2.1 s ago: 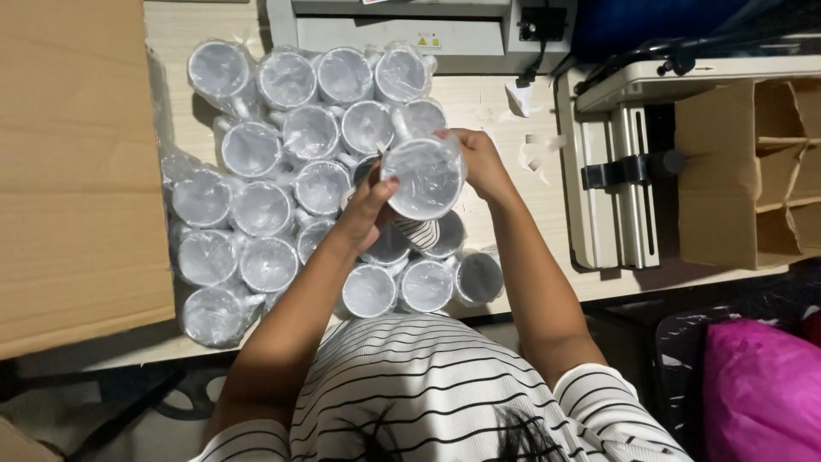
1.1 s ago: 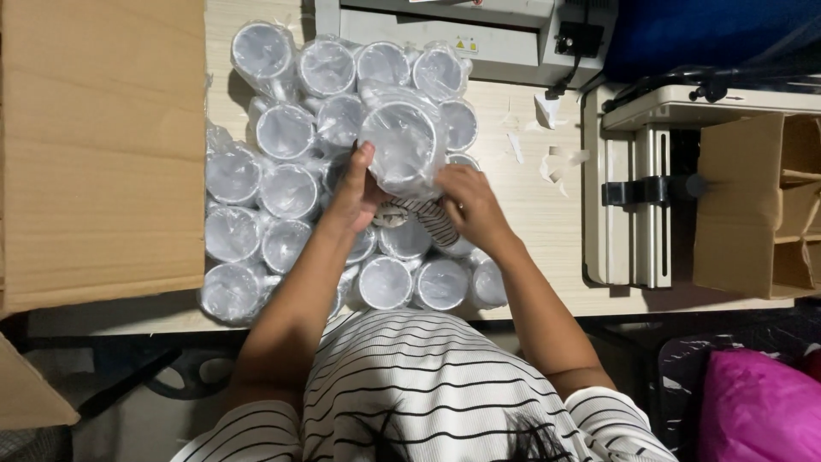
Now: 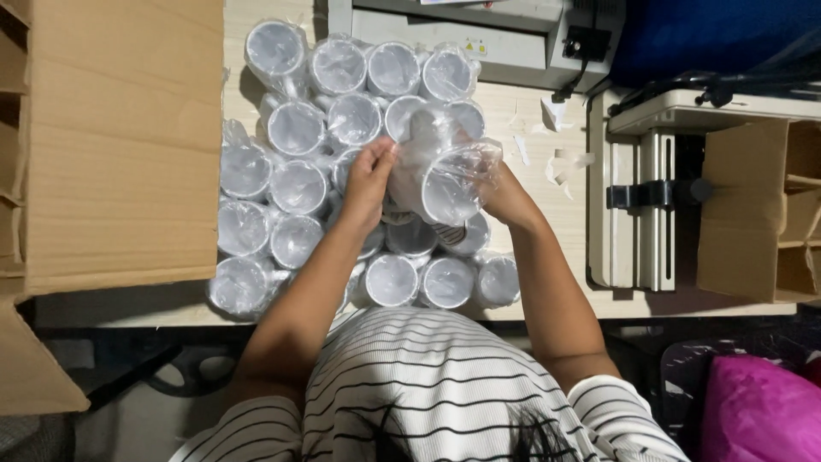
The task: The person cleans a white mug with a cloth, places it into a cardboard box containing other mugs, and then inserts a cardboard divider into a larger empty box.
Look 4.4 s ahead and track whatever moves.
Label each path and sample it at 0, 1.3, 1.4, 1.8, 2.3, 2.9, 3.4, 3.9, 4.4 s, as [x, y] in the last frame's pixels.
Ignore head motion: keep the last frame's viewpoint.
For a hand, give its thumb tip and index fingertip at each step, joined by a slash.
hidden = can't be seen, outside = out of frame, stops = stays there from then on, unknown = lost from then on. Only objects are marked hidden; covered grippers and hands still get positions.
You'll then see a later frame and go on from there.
white ceramic mug: [445, 180] [443, 174] [446, 163] [475, 163] [467, 161] [407, 151] [394, 139] [402, 136] [429, 162]
clear plastic bag: [436, 164] [437, 156] [422, 143] [372, 128] [400, 107] [389, 86] stops
striped cloth: [434, 228] [434, 228] [434, 228] [434, 228] [434, 228] [424, 211] [417, 199] [525, 152] [450, 191]
left hand: [390, 148]/[395, 142] [369, 124]/[377, 125] [349, 116]/[360, 125] [295, 111]/[295, 111] [383, 150]/[382, 150] [358, 122]/[405, 127] [342, 115]/[391, 119] [351, 110]/[397, 113] [392, 127]/[403, 126]
right hand: [459, 174]/[455, 136] [474, 163]/[473, 143] [488, 155]/[480, 141] [513, 148]/[508, 137] [508, 143]/[502, 129] [436, 136]/[430, 118] [424, 212]/[434, 174] [529, 167]/[538, 129] [421, 222]/[415, 193]

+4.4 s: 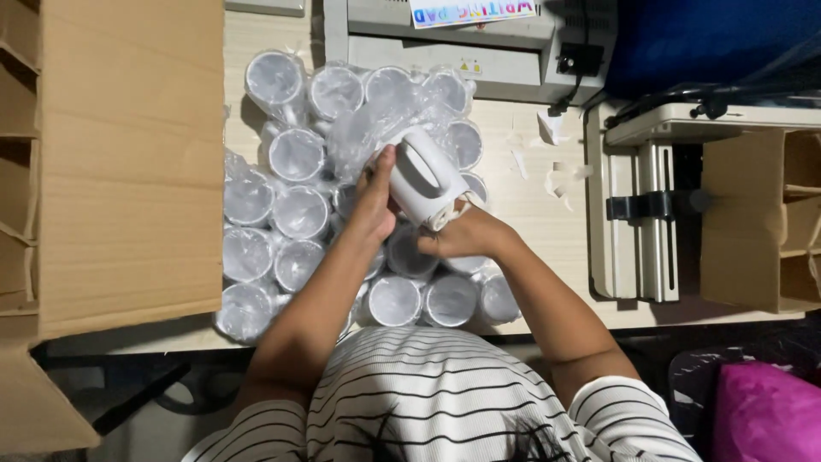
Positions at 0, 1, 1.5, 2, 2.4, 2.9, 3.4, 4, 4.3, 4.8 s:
white ceramic mug: [425, 182] [428, 177] [426, 169] [432, 168] [427, 171] [429, 155] [419, 169] [403, 141] [380, 136] [366, 136]
striped cloth: [445, 216] [445, 229] [444, 222] [448, 226] [441, 228] [454, 210] [454, 207] [453, 205] [476, 186] [497, 186]
left hand: [387, 150]/[398, 147] [376, 156]/[401, 133] [376, 156]/[388, 128] [385, 153]/[392, 122] [393, 155]/[396, 136] [389, 151]/[397, 144] [382, 159]/[386, 130] [359, 138]/[381, 125] [326, 127]/[373, 115] [308, 127]/[357, 112]
right hand: [419, 243]/[412, 214] [461, 195]/[431, 174] [491, 164]/[431, 154] [504, 162]/[429, 145] [402, 227]/[406, 184] [411, 198]/[412, 168] [452, 186]/[413, 164] [490, 169]/[443, 161] [510, 157]/[492, 147] [493, 182]/[494, 168]

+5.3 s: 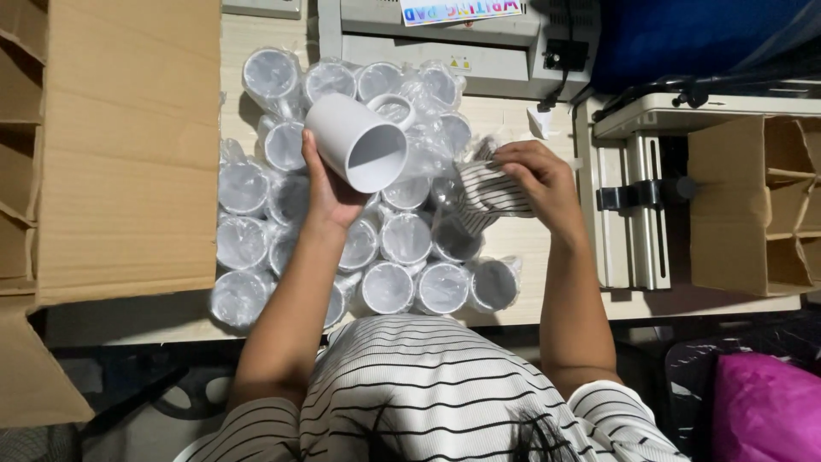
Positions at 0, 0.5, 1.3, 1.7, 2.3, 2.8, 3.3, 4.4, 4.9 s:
white ceramic mug: [355, 141] [358, 140] [377, 148] [409, 157] [432, 158] [423, 167] [422, 182] [416, 186] [427, 177]
striped cloth: [490, 190] [468, 184] [458, 144] [429, 215] [425, 229] [426, 233] [420, 250] hidden [423, 238]
left hand: [300, 132]/[348, 118] [302, 130]/[350, 120] [328, 138]/[376, 132] [371, 148]/[381, 137] [373, 137]/[378, 127] [377, 148]/[390, 127] [382, 152]/[383, 127] [375, 160]/[383, 144] [368, 154]/[389, 136]
right hand: [504, 166]/[499, 160] [447, 217]/[468, 171] [482, 186]/[483, 183] [391, 230]/[399, 190] [458, 196]/[420, 169] [496, 176]/[422, 162] [466, 201]/[413, 177] [413, 231]/[408, 194] [479, 192]/[427, 171]

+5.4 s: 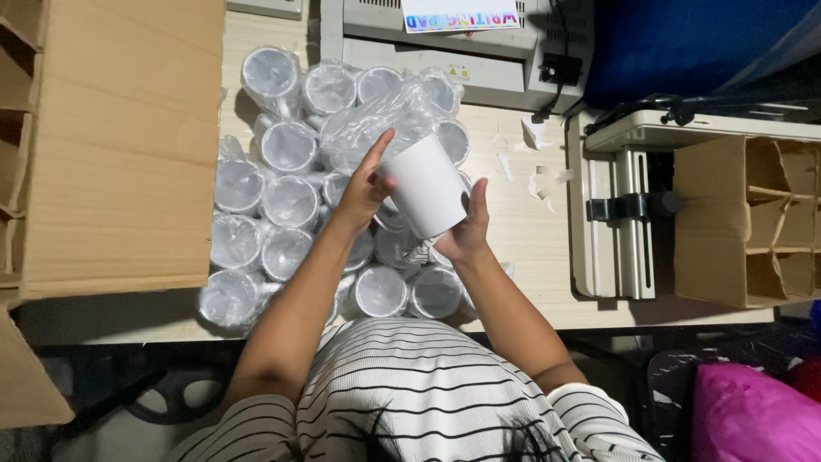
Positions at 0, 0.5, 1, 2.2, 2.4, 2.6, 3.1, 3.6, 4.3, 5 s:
white ceramic mug: [425, 186] [418, 198] [423, 193] [407, 181] [417, 191] [422, 196] [447, 196] [420, 132] [419, 165] [390, 167]
striped cloth: [419, 250] [442, 237] [467, 175] [456, 196] [455, 203] [447, 220] [508, 196] [454, 187] [473, 154] [432, 192]
left hand: [383, 187]/[391, 132] [386, 174]/[410, 178] [383, 173]/[419, 174] [415, 188]/[411, 201] [422, 199]/[413, 213] [426, 200]/[409, 221] [408, 178]/[428, 183] [378, 150]/[406, 133] [385, 167]/[389, 160] [348, 145]/[384, 134]
right hand: [485, 185]/[426, 166] [476, 155]/[440, 165] [479, 139]/[472, 169] [436, 192]/[431, 178] [448, 172]/[440, 161] [462, 192]/[439, 170] [481, 154]/[458, 155] [465, 135]/[439, 129] [487, 131]/[478, 124] [415, 189]/[421, 163]

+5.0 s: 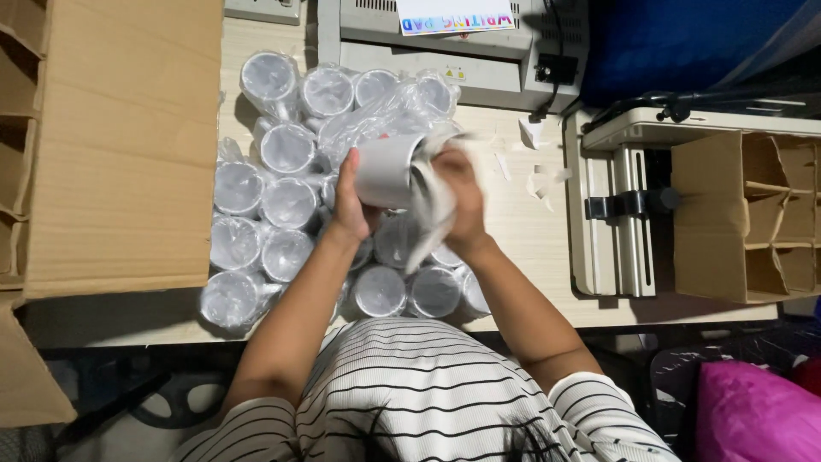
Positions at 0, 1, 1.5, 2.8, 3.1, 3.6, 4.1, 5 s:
white ceramic mug: [390, 171] [415, 166] [410, 161] [396, 147] [412, 164] [425, 155] [421, 176] [421, 181]
striped cloth: [432, 195] [430, 213] [423, 235] [417, 211] [414, 238] [429, 221] [417, 245] [439, 249]
left hand: [348, 149]/[384, 138] [396, 161]/[376, 144] [387, 157]/[370, 127] [366, 143]/[367, 131] [406, 160]/[369, 114] [372, 154]/[378, 122] [387, 169]/[373, 110] [382, 181]/[385, 112]
right hand: [416, 192]/[421, 166] [391, 228]/[399, 183] [444, 187]/[413, 170] [401, 237]/[398, 206] [400, 233]/[394, 196] [423, 207]/[418, 186] [441, 219]/[411, 183] [470, 201]/[427, 169]

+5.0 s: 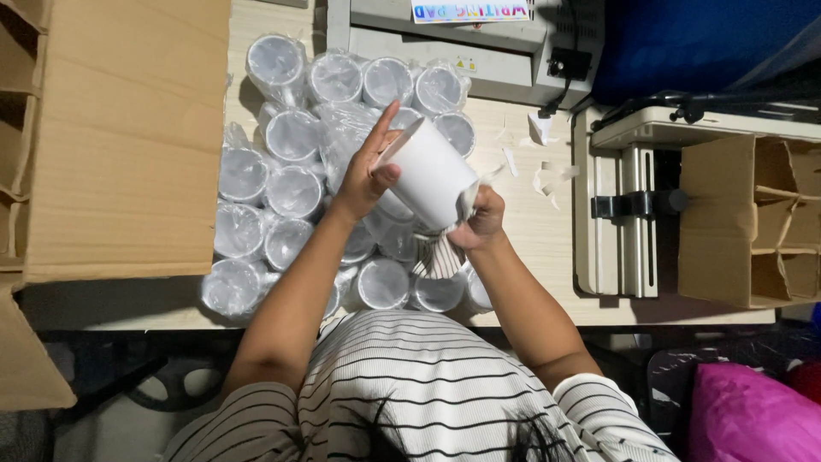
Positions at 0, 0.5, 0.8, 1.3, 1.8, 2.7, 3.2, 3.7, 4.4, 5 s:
white ceramic mug: [427, 175] [431, 161] [409, 141] [371, 135] [438, 170] [480, 175] [434, 223] [421, 214] [456, 183] [443, 183]
clear plastic bag: [345, 145] [345, 145] [345, 145] [345, 145] [345, 145] [360, 139] [398, 146] [410, 143] [432, 156] [438, 167]
striped cloth: [443, 244] [435, 225] [439, 210] [456, 202] [452, 226] [452, 226] [452, 226] [452, 226] [452, 226] hidden
left hand: [388, 173]/[392, 103] [418, 161]/[388, 121] [387, 140]/[364, 115] [320, 124]/[365, 116] [431, 170]/[393, 130] [368, 201]/[380, 171] [388, 189]/[419, 156] [380, 200]/[420, 177] [431, 207]/[433, 170] [471, 240]/[477, 223]
right hand: [476, 197]/[433, 162] [425, 212]/[423, 185] [455, 183]/[447, 166] [450, 244]/[451, 213] [455, 179]/[466, 143] [489, 173]/[477, 167] [438, 212]/[433, 188] [441, 209]/[434, 184] [477, 185]/[474, 171] [464, 182]/[465, 168]

